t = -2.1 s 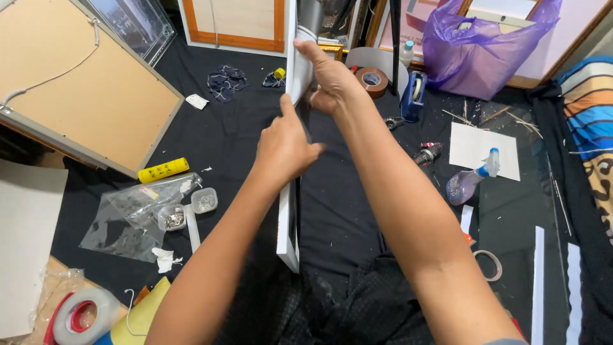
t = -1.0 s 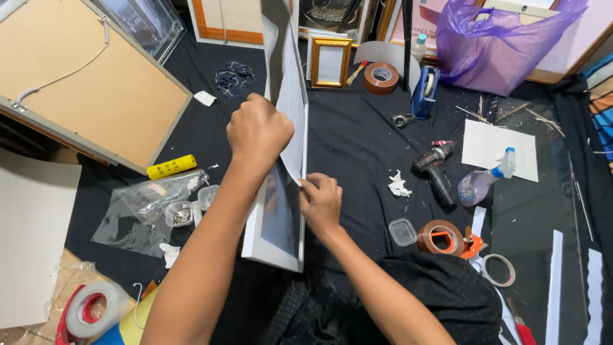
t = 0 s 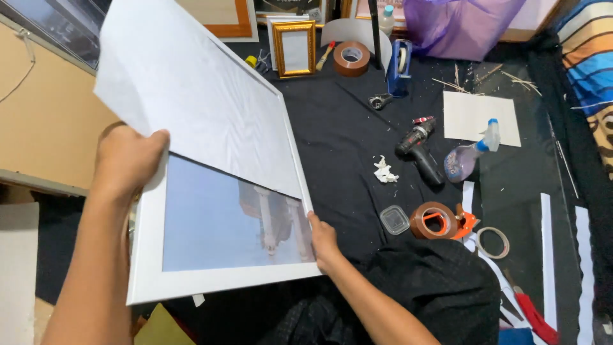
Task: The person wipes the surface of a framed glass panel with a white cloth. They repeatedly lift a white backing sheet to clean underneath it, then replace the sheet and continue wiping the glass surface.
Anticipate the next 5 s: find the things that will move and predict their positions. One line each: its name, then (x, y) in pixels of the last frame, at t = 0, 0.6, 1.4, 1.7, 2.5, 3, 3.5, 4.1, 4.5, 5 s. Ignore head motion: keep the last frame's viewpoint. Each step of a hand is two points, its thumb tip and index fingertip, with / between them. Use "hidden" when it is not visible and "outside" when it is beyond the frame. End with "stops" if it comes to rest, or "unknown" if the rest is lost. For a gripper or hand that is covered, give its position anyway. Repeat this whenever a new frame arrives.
white picture frame with photo: (225, 182) (280, 189) (283, 175) (284, 185) (292, 193) (287, 191) (288, 194) (292, 203) (289, 204) (277, 191)
large white paper sheet: (206, 96) (247, 145) (257, 145) (258, 161) (266, 183) stops
crumpled white wiping cloth: (384, 171) (384, 171) (384, 171) (384, 171) (384, 171) (384, 171) (384, 171) (384, 171) (384, 171) (374, 179)
left hand: (158, 138)/(145, 146) (207, 197)/(199, 208) (214, 200)/(206, 210) (212, 200)/(205, 209) (222, 205)/(189, 204) (302, 246)/(265, 200) (210, 238)/(183, 235) (209, 244)/(197, 256) (210, 243)/(198, 260) (209, 222)/(194, 214)
right hand: (312, 216)/(305, 229) (369, 197)/(380, 203) (368, 217)/(376, 219) (359, 225)/(369, 221) (361, 233)/(370, 219) (374, 229)/(378, 212) (370, 235)/(374, 225) (344, 234)/(372, 225) (327, 245)/(362, 218) (380, 191)/(373, 181)

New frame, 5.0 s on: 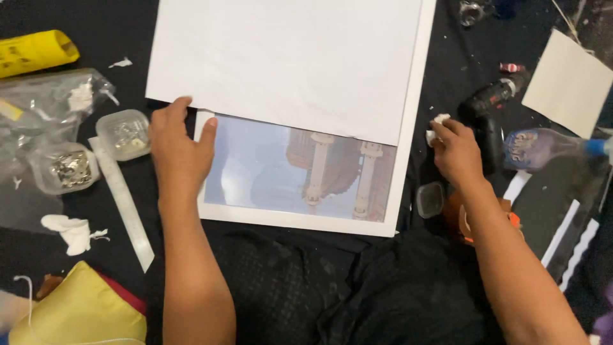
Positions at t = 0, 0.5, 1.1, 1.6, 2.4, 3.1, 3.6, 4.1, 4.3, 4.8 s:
white picture frame with photo: (311, 91) (322, 107) (317, 104) (313, 97) (314, 101) (323, 121) (323, 121) (323, 121) (323, 121) (319, 115)
crumpled white wiping cloth: (438, 127) (390, 167) (344, 183) (311, 194) (219, 184) (374, 185) (375, 188) (374, 187) (372, 190) (310, 196)
left hand: (214, 125)/(189, 102) (216, 124)/(187, 103) (207, 142)/(193, 138) (201, 147)/(194, 136) (199, 154)/(184, 136) (310, 204)/(283, 121) (317, 201)/(291, 119) (269, 123)/(217, 87) (213, 120)/(178, 102) (210, 149)/(194, 140)
right hand: (434, 142)/(432, 125) (392, 169)/(389, 152) (217, 190)/(214, 184) (313, 202)/(312, 195) (228, 193)/(226, 184) (378, 191)/(380, 186) (382, 191)/(382, 191) (379, 195)/(382, 187) (376, 199)/(379, 187) (315, 202)/(315, 200)

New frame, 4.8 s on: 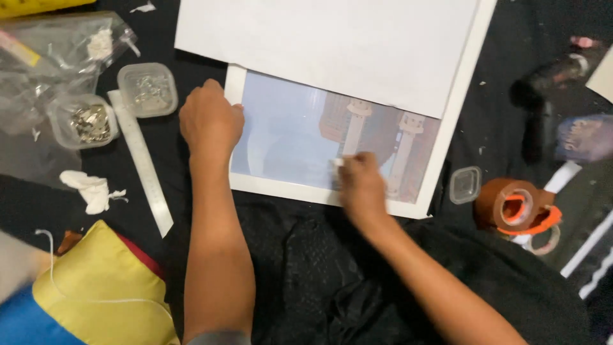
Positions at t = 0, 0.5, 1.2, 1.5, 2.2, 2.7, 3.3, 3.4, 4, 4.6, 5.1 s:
white picture frame with photo: (350, 77) (338, 66) (351, 57) (351, 56) (357, 69) (354, 65) (368, 86) stops
large white paper sheet: (326, 38) (326, 38) (326, 38) (326, 38) (326, 38) (326, 38) (326, 38) outside outside outside (289, 4)
crumpled white wiping cloth: (338, 165) (389, 147) (368, 132) (315, 115) (312, 159) (247, 136) (365, 203) (386, 189) (417, 147) (417, 140) (351, 145)
left hand: (234, 110)/(217, 99) (231, 109)/(218, 100) (234, 113)/(221, 104) (241, 112)/(226, 103) (239, 114)/(226, 106) (225, 119)/(219, 108) (334, 125)/(313, 70) (353, 140)/(343, 88) (380, 133)/(368, 91) (360, 119)/(359, 93) (347, 112)/(350, 88)
right hand: (342, 171)/(342, 169) (398, 147)/(396, 146) (375, 134)/(372, 129) (318, 118)/(316, 124) (318, 164)/(317, 163) (255, 132)/(254, 132) (374, 202)/(371, 201) (400, 194)/(399, 191) (430, 151)/(426, 145) (430, 148)/(434, 140) (351, 157)/(353, 161)

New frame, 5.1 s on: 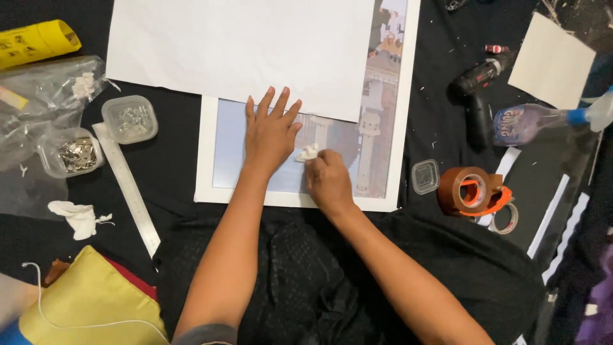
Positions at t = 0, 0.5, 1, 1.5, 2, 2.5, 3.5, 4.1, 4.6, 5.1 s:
large white paper sheet: (239, 38) (259, 74) stops
crumpled white wiping cloth: (307, 153) (391, 138) (405, 109) (393, 115) (401, 103) (403, 105) (397, 109) (361, 116) (359, 110) (385, 4)
left hand: (300, 124)/(300, 104) (270, 92)/(259, 66) (241, 78)/(228, 56) (231, 75)/(208, 49) (317, 133)/(258, 68) (306, 162)/(292, 90) (324, 128)/(275, 80) (325, 124)/(302, 88) (330, 129)/(321, 95) (333, 125)/(325, 92)
right hand: (309, 164)/(312, 168) (407, 143)/(406, 139) (417, 118)/(422, 108) (410, 119)/(402, 111) (405, 111)/(404, 101) (411, 107)/(409, 106) (403, 117)/(405, 113) (374, 124)/(374, 121) (374, 118)/(370, 113) (394, 14)/(391, 16)

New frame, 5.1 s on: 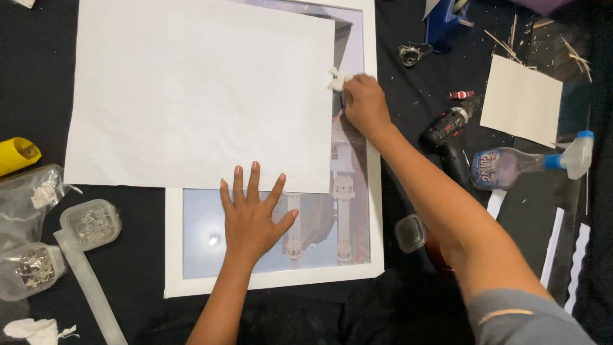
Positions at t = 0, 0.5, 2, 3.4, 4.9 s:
large white paper sheet: (203, 96) (203, 96) (203, 96) (203, 96) (274, 99)
crumpled white wiping cloth: (337, 80) (350, 98) (341, 123) (312, 246) (360, 197)
left hand: (297, 212)/(284, 178) (300, 211)/(289, 177) (300, 208)/(288, 175) (300, 208)/(284, 174) (279, 211)/(268, 172)
right hand: (348, 89)/(345, 91) (356, 106)/(354, 106) (352, 134)/(351, 135) (321, 262)/(314, 257) (371, 201)/(379, 177)

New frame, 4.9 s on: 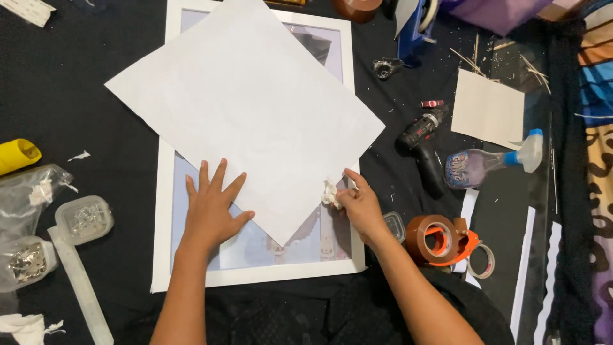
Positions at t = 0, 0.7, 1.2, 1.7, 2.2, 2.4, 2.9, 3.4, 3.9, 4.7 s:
large white paper sheet: (249, 115) (285, 130) (296, 119) (292, 115) (281, 97) stops
crumpled white wiping cloth: (331, 195) (319, 219) (303, 215) (236, 175) (173, 213) (168, 154) (155, 115) (152, 71) (149, 29) (156, 145)
left hand: (254, 213)/(243, 177) (251, 195)/(235, 171) (262, 204)/(239, 175) (283, 220)/(265, 198) (271, 203)/(252, 185) (269, 195)/(247, 183) (265, 195)/(242, 167) (266, 195)/(241, 169) (266, 197)/(241, 169) (257, 198)/(239, 173)
right hand: (340, 196)/(348, 175) (326, 215)/(316, 192) (312, 217)/(301, 182) (246, 183)/(244, 173) (188, 214)/(185, 217) (179, 161)/(175, 160) (166, 121)/(168, 121) (164, 29)/(167, 35) (160, 27)/(163, 31) (166, 145)/(166, 147)

